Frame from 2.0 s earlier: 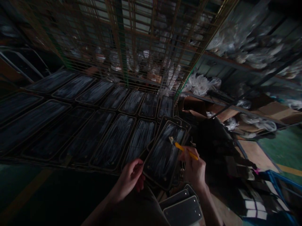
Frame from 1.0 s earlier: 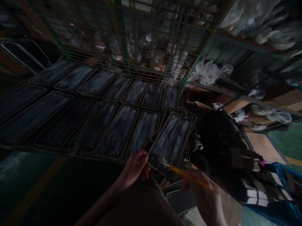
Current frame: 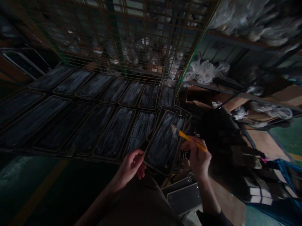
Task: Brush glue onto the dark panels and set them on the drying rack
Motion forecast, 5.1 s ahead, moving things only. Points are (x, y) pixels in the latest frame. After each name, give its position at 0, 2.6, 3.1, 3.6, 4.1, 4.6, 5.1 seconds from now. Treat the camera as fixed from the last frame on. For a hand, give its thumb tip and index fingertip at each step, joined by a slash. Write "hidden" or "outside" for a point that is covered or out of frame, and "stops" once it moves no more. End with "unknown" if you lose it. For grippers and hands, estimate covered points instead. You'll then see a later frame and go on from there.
yellow-handled glue brush: (188, 138) hidden (191, 138) (195, 144) stops
dark rounded rectangular panel: (166, 141) (60, 122) (67, 121) stops
left hand: (147, 155)/(145, 156) (12, 138)/(20, 140) unknown

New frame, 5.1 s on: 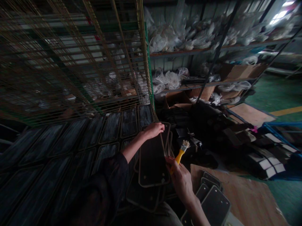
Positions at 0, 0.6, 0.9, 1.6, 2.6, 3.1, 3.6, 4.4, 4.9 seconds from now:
yellow-handled glue brush: (180, 154) (180, 156) (179, 156) (179, 155) (185, 182) (190, 213) outside outside outside
left hand: (163, 132)/(163, 132) (159, 166)/(159, 167) (159, 182)/(160, 185) (159, 184)/(161, 187) (170, 193)/(169, 198) (155, 222)/outside outside outside outside
right hand: (171, 167)/(167, 160) (169, 167)/(167, 159) (170, 167)/(166, 159) (171, 167)/(167, 160) (176, 198)/(172, 189) outside/(162, 218) outside outside outside

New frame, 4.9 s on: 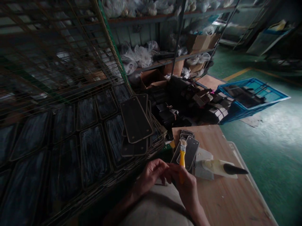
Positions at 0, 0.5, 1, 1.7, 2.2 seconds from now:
yellow-handled glue brush: (182, 158) (205, 172) (194, 162) (187, 163) (191, 161)
left hand: (166, 164)/(168, 170) (160, 167)/(158, 176) (179, 170)/(180, 177) (184, 185)/(179, 181) (183, 181)/(179, 180)
right hand: (172, 172)/(170, 170) (196, 174)/(197, 180) (185, 175)/(188, 178) (182, 180)/(185, 181) (184, 176)/(187, 177)

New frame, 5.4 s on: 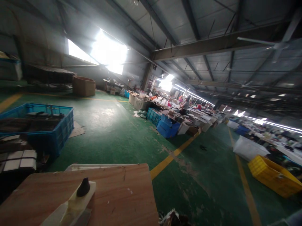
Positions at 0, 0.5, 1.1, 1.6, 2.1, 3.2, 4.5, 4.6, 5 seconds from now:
yellow-handled glue brush: hidden hidden outside (63, 215) (64, 219) (73, 216) hidden hidden hidden

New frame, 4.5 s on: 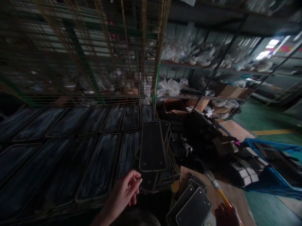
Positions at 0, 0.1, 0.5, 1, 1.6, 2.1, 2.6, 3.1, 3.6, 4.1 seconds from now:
yellow-handled glue brush: (213, 186) (211, 178) (170, 141) (160, 123) (161, 131) (167, 163) (157, 127) (149, 130) (151, 133) (161, 149)
left hand: (142, 180)/(141, 180) (141, 172)/(140, 175) (138, 166)/(137, 173) (140, 164)/(139, 172) (139, 165)/(138, 173) stops

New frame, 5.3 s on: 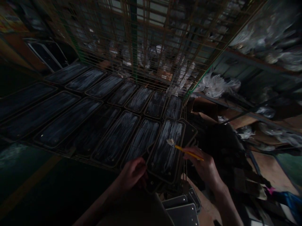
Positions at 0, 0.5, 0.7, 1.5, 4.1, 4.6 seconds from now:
yellow-handled glue brush: (184, 151) (189, 165) (189, 188) (194, 145) (186, 146) (202, 143)
dark rounded rectangular panel: (167, 150) (167, 151) (167, 151) (162, 152) (120, 90) (120, 90)
dark rounded rectangular panel: (188, 135) (188, 135) (188, 135) (188, 135) (168, 143) (170, 144)
left hand: (148, 166)/(146, 169) (148, 167)/(145, 169) (148, 165)/(144, 168) (146, 167)/(144, 167) (109, 99)/(106, 95) (148, 149)/(147, 147)
right hand: (188, 156)/(184, 151) (195, 169)/(191, 164) (194, 190)/(188, 184) (197, 149)/(196, 145) (182, 158)/(177, 146) (199, 148)/(198, 139)

